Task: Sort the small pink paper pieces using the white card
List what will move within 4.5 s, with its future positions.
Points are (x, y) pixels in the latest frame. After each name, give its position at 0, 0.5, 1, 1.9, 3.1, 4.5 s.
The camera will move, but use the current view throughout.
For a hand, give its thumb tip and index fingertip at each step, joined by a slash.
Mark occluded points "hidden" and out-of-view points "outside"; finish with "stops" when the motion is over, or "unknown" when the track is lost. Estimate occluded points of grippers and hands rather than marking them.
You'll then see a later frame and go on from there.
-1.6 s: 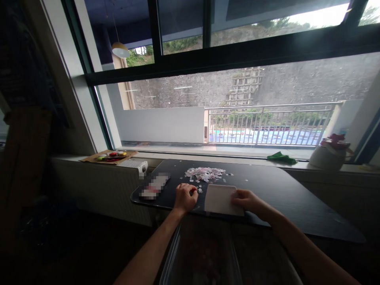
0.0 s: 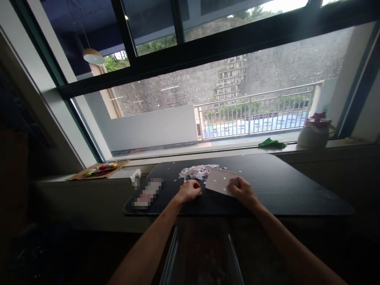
white card: (221, 181) (221, 181) (221, 182) (225, 184) (203, 179) hidden
left hand: (200, 190)/(201, 191) (195, 185)/(197, 186) (194, 184)/(196, 186) (183, 193)/(187, 189) (185, 190)/(186, 194) (182, 193)/(184, 191)
right hand: (230, 184)/(230, 184) (230, 184)/(229, 184) (230, 184)/(229, 183) (236, 184)/(235, 183) (213, 179)/(211, 177) unknown

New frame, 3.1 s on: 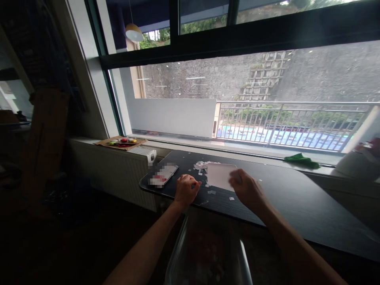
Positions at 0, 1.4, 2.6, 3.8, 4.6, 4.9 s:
white card: (221, 177) hidden (242, 199) (226, 193) (220, 192) (220, 191)

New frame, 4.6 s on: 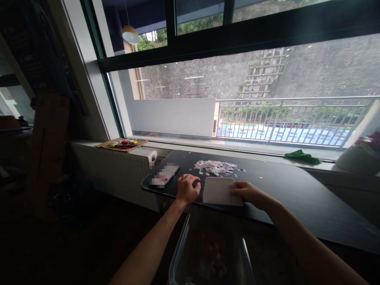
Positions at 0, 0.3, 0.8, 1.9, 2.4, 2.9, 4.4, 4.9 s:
white card: (221, 191) (221, 189) (225, 189) (226, 192) (226, 190) (219, 170) (238, 197) (237, 195)
left hand: (198, 184)/(200, 182) (198, 183)/(200, 182) (198, 184)/(200, 182) (198, 183)/(200, 182) (198, 183)/(200, 182) (194, 179)/(197, 178) (189, 181)/(192, 180) (193, 186)/(195, 185)
right hand: (229, 193)/(228, 190) (230, 191)/(228, 189) (232, 192)/(232, 187) (234, 194)/(232, 191) (233, 193)/(231, 190) (230, 173)/(228, 171) (248, 199)/(246, 196) (245, 198)/(245, 194)

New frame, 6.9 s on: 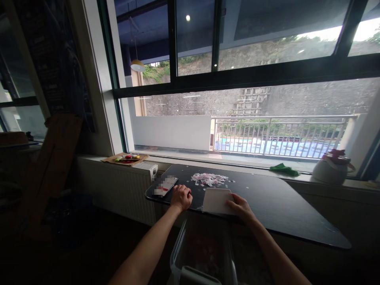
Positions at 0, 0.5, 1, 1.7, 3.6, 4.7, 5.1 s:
white card: (217, 201) (217, 201) (224, 187) (214, 189) (267, 207) (227, 195) (213, 198)
left hand: (189, 195)/(191, 195) (189, 195)/(191, 195) (189, 195)/(191, 196) (190, 196)/(192, 196) (195, 199)/(196, 199) (192, 191)/(194, 189) (193, 192)/(196, 195)
right hand: (227, 201)/(224, 197) (226, 201)/(224, 199) (230, 191)/(231, 189) (222, 190)/(222, 189) (277, 213)/(279, 211) (235, 198)/(235, 196) (221, 201)/(220, 198)

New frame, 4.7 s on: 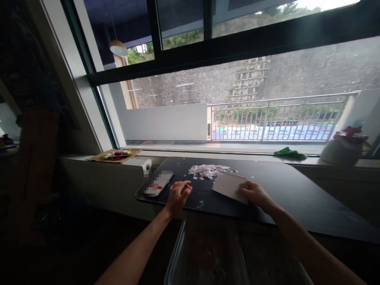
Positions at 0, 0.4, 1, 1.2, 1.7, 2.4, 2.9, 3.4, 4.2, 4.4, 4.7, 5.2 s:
white card: (230, 187) (215, 192) (222, 197) (222, 197) (219, 198) (221, 193) (239, 175) (229, 167) (236, 183) (234, 182) (234, 184) (241, 185)
left hand: (190, 187)/(192, 184) (191, 187)/(195, 191) (192, 188)/(196, 192) (192, 188)/(196, 192) (193, 188)/(196, 192) (193, 189)/(196, 193) (193, 194)/(195, 193) (194, 197)/(197, 198) (198, 193)/(200, 193) stops
right hand: (239, 190)/(239, 188) (224, 195)/(223, 192) (230, 200)/(229, 197) (230, 200)/(230, 196) (229, 201)/(226, 197) (231, 197)/(231, 194) (245, 182)/(244, 179) (237, 171)/(232, 171) (245, 184)/(245, 180) (246, 185)/(244, 181) (245, 185)/(243, 182) (251, 187)/(249, 183)

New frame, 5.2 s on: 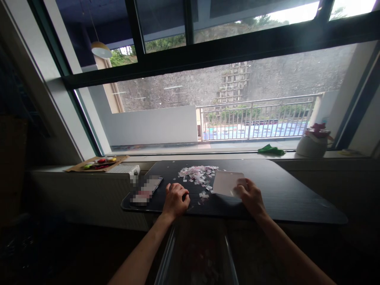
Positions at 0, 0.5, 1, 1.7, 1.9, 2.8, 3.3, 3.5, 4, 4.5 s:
white card: (228, 184) (228, 185) (232, 183) (264, 198) (261, 201) (225, 185) (261, 193) (254, 197) (257, 198) (258, 198)
right hand: (237, 185)/(236, 182) (238, 185)/(236, 182) (243, 185)/(241, 182) (278, 198)/(274, 195) (275, 200)/(271, 198) (238, 184)/(236, 182) (272, 193)/(270, 189) (264, 196)/(262, 193) (267, 197)/(264, 193) (269, 195)/(265, 192)

